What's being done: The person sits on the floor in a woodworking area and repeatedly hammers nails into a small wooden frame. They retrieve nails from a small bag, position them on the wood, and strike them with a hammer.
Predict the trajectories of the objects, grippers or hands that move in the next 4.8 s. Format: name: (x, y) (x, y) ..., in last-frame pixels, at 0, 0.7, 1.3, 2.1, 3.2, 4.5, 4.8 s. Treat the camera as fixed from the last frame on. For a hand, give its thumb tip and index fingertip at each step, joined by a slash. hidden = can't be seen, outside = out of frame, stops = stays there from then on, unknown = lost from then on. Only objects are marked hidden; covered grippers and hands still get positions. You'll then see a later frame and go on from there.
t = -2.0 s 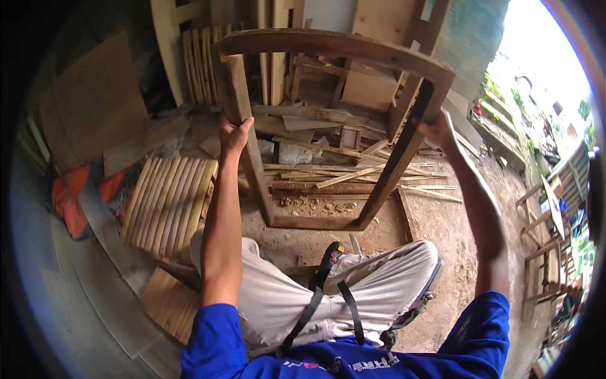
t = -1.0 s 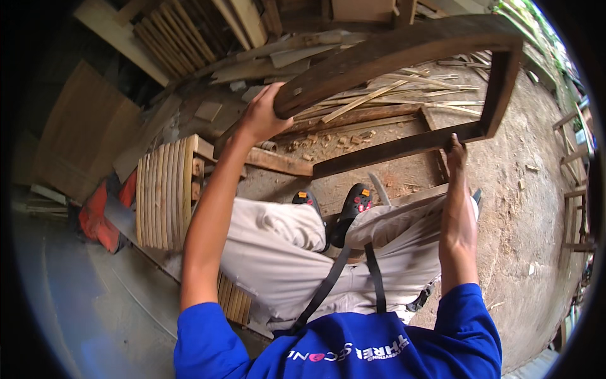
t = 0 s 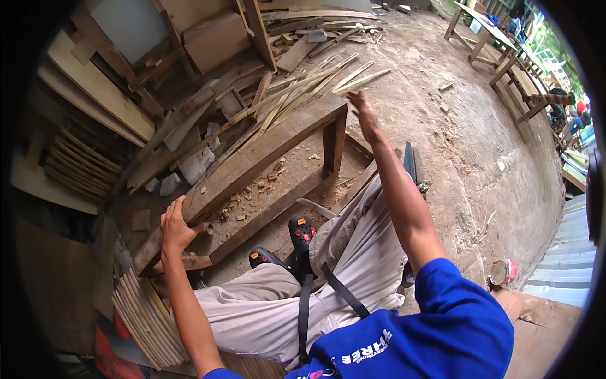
dark wooden frame: (251, 166) (254, 173) (260, 174) (253, 177) (245, 176) (290, 141) (264, 158)
left hand: (204, 224)/(185, 195) (221, 220)/(199, 189) (349, 148)/(322, 110) (349, 143)/(326, 116) (348, 140)/(325, 107) (337, 146)/(324, 117) (332, 137)/(320, 103)
right hand: (362, 92)/(348, 93) (356, 115)/(335, 117) (367, 116)/(334, 113) (355, 116)/(333, 116) (376, 102)/(357, 117) (366, 102)/(338, 96) (331, 116)/(329, 106)

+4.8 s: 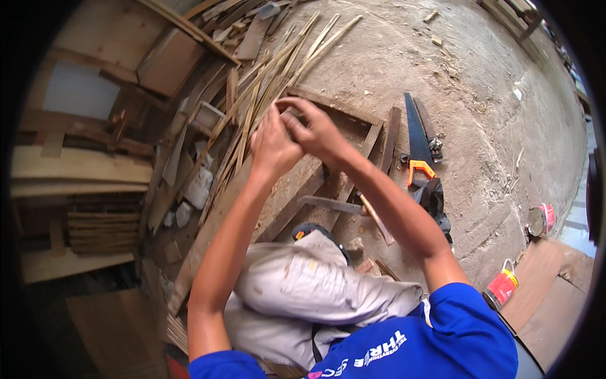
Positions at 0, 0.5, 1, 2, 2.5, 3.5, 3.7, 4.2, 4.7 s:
dark wooden frame: (225, 204) (217, 223) (224, 211) stops
small black plastic bag: (434, 207) (434, 207) (434, 207) (429, 221) (426, 215) (421, 217) (425, 220) (432, 236) (432, 236)
metal nail: hidden hidden hidden hidden hidden hidden (419, 202) (396, 175) (305, 184)
left hand: (301, 136)/(274, 101) (296, 149)/(261, 115) (325, 178)/(308, 135) (427, 224)/(424, 211) (402, 218)/(407, 209) (400, 217)/(400, 206) (406, 209)/(405, 198) (398, 169)/(395, 168) (297, 174)/(293, 155)
right hand: (284, 118)/(282, 104) (286, 106)/(289, 96) (398, 148)/(388, 148) (432, 243)/(433, 240) (415, 216)/(415, 214) (416, 207)/(419, 206) (429, 199)/(424, 198) (410, 175)/(398, 174) (374, 211)/(382, 212)

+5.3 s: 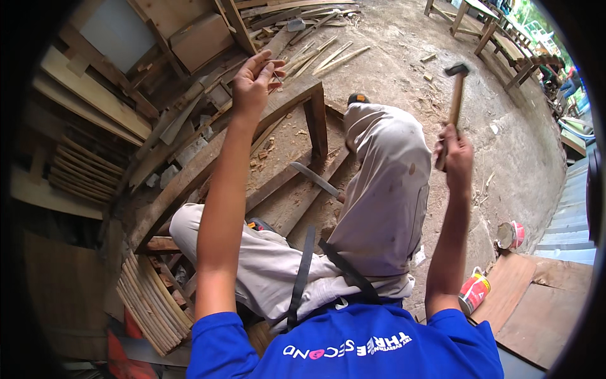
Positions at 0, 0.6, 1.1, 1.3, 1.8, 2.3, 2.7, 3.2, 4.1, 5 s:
dark wooden frame: (208, 159) (208, 159) (208, 159) (208, 159) (208, 159) (208, 159) (208, 159) (208, 159) (208, 159) (234, 153)
claw hammer with wooden handle: (454, 106) (356, 60) (354, 61) (357, 50) (339, 48) (336, 51) (322, 64) (325, 52) (328, 60) (329, 26)
metal nail: (276, 72) (299, 64) (306, 69) (309, 69) (309, 70) (310, 73) (306, 72) (307, 73) stops
left hand: (271, 63)/(270, 53) (296, 59)/(293, 60) (305, 73)/(302, 71) (306, 74)/(302, 72) (307, 74)/(302, 72) (311, 79)/(306, 77) (314, 80)/(309, 78) (315, 81)/(310, 80) (316, 81)/(311, 81) (326, 103)/(303, 88)
right hand: (449, 126)/(440, 126) (360, 84)/(350, 91) (359, 82)/(356, 92) (363, 71)/(358, 79) (343, 70)/(341, 79) (347, 84)/(347, 89) (345, 94)/(352, 96) (348, 90)/(353, 93) (349, 93)/(358, 101) (354, 69)/(357, 75)

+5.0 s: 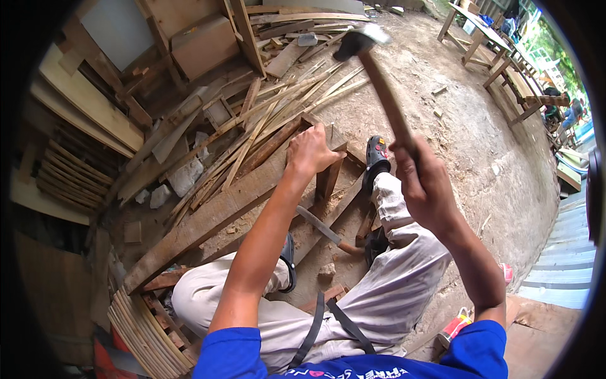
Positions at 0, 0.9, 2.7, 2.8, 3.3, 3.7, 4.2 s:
claw hammer with wooden handle: (385, 95) (374, 135) (381, 106) (366, 136) (393, 89) (349, 101) (320, 94)
right hand: (398, 152)/(398, 154) (389, 165)/(395, 174) (389, 157)/(386, 163) (382, 162)/(386, 172) (402, 138)/(401, 147) (349, 138)/(362, 141) (329, 129)/(338, 131)

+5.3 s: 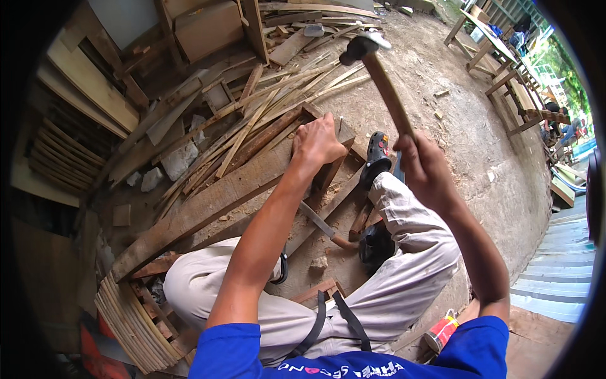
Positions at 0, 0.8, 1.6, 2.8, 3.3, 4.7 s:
dark wooden frame: (237, 187) (231, 189) (232, 191) (238, 187) (255, 182) (298, 163)
claw hammer with wooden handle: (386, 93) (379, 126) (418, 69) (397, 116) (370, 114) (373, 171)
left hand: (340, 151)/(325, 127) (338, 164)/(313, 124) (333, 162)/(310, 135) (335, 163)/(314, 129) (342, 156)/(326, 125) (338, 150)/(324, 125)
right hand: (400, 138)/(397, 152) (398, 152)/(399, 167) (421, 133)/(412, 140) (400, 160)/(396, 165) (364, 139)/(361, 141) (374, 189)/(367, 211)

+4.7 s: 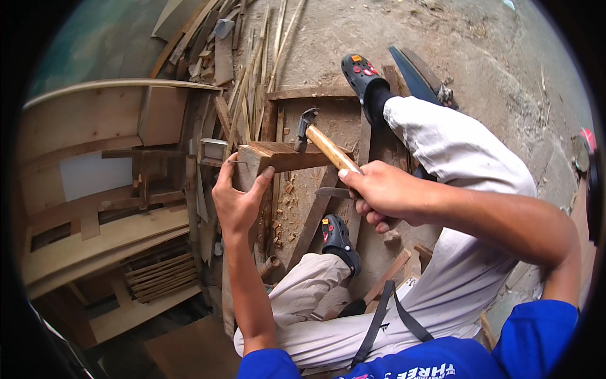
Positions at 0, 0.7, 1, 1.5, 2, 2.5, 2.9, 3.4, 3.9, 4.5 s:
dark wooden frame: (241, 223) (246, 216) (244, 213) (244, 212) (246, 229) (246, 234) (248, 234) (248, 232) (237, 241) (246, 220)
claw hammer with wooden handle: (329, 152) (325, 154) (326, 149) (329, 152) (326, 125) (318, 152) (317, 150) (317, 148) (319, 149) (307, 130)
left hand: (271, 170)/(245, 154) (266, 163)/(245, 149) (258, 161)/(239, 148) (230, 150)/(228, 139) (266, 188)/(247, 175) (268, 182)/(247, 171) (272, 180)/(248, 167) (275, 170)/(252, 155) (282, 157)/(253, 147) (279, 168)/(251, 157)
right hand: (344, 174)/(357, 203) (334, 181)/(355, 205) (331, 171)/(349, 194) (329, 175)/(349, 193) (332, 144)/(334, 176) (333, 175)/(351, 199) (332, 175)/(353, 197) (335, 175)/(357, 201) (336, 181)/(355, 202) (322, 165)/(341, 201)

